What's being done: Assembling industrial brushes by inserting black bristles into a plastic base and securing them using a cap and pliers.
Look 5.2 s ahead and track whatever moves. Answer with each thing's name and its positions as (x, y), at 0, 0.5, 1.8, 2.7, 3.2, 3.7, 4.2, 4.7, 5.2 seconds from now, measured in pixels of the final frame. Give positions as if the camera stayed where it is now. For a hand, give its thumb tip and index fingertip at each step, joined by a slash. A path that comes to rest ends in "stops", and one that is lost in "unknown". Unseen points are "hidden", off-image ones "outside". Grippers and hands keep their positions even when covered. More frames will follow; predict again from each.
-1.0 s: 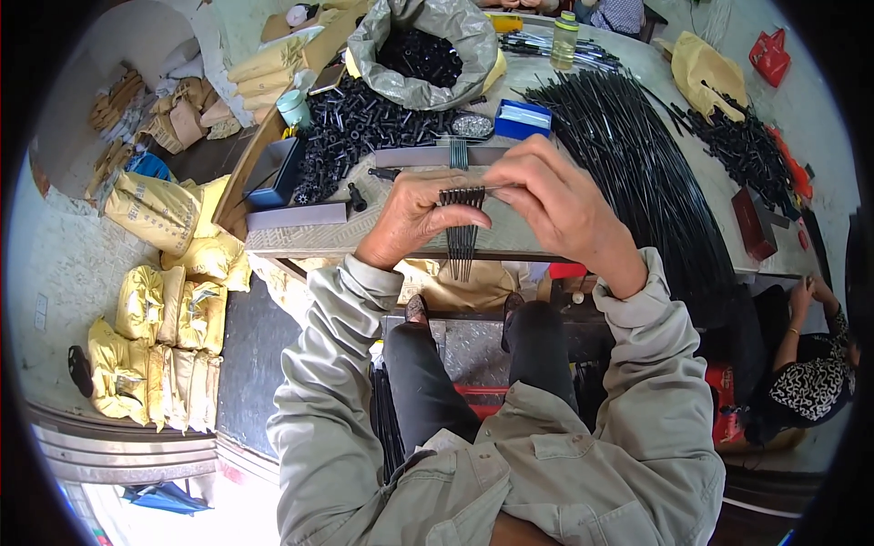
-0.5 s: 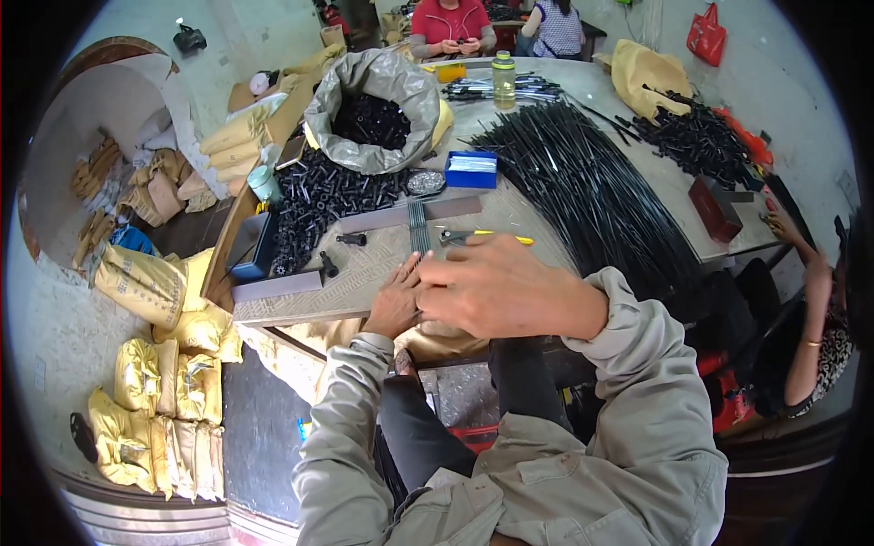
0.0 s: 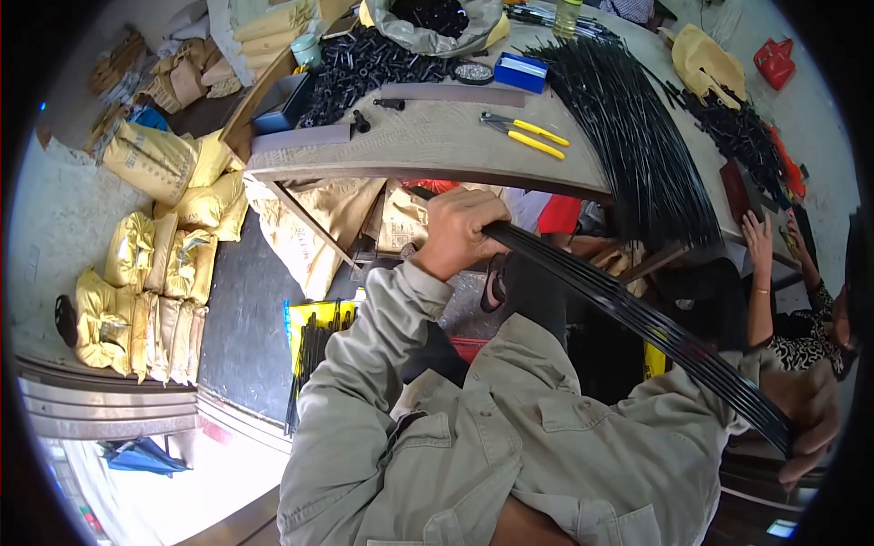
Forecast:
bundle of long black rods threaded with wire: (621, 300) (457, 262) (449, 291) (443, 291) (464, 309) (482, 328) (486, 324) (485, 332) (479, 327)
black plastic cap: (391, 104) (391, 104) (391, 104) (439, 151) (472, 186) (502, 189) (497, 194) (489, 207) (533, 227)
black plastic flanged sleeve: hidden hidden hidden (404, 68) (436, 123) (485, 219) (479, 221) (470, 236) (457, 240)
left hand: (504, 236)/(487, 210) (443, 247)/(440, 220) (449, 241)/(462, 251) (449, 238)/(458, 246) (466, 240)/(471, 242) (464, 247)/(477, 256) (476, 261)/(483, 261) (479, 266)/(473, 255) (464, 260)/(454, 242)
right hand: (742, 411)/(745, 399) (475, 356)/(467, 346) (398, 112)/(390, 113) (402, 81)/(400, 72) (457, 206)/(454, 196) (482, 207)/(477, 203) (479, 212)/(470, 208) (471, 228)/(463, 220) (515, 208)/(506, 208)

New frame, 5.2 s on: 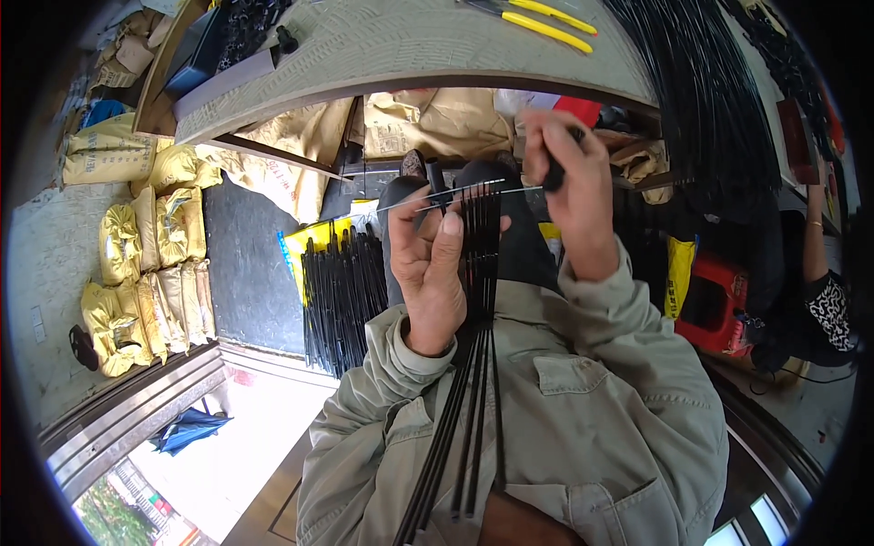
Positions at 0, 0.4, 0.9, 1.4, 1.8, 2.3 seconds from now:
black plastic cap: (560, 161) (545, 184) (529, 208) (500, 218) (492, 236) (482, 223)
black plastic flanged sleeve: (438, 186) (433, 185) (424, 182) (421, 192) (413, 197) (408, 196)
left hand: (451, 218)/(435, 187) (448, 221)/(426, 191) (441, 219)/(420, 191) (432, 226)/(413, 198) (421, 228)/(406, 203) (406, 224)/(407, 196)
right hand: (529, 131)/(515, 128) (505, 170)/(491, 170) (497, 186)/(478, 167) (450, 228)/(452, 218) (446, 231)/(450, 225) (439, 234)/(438, 217)

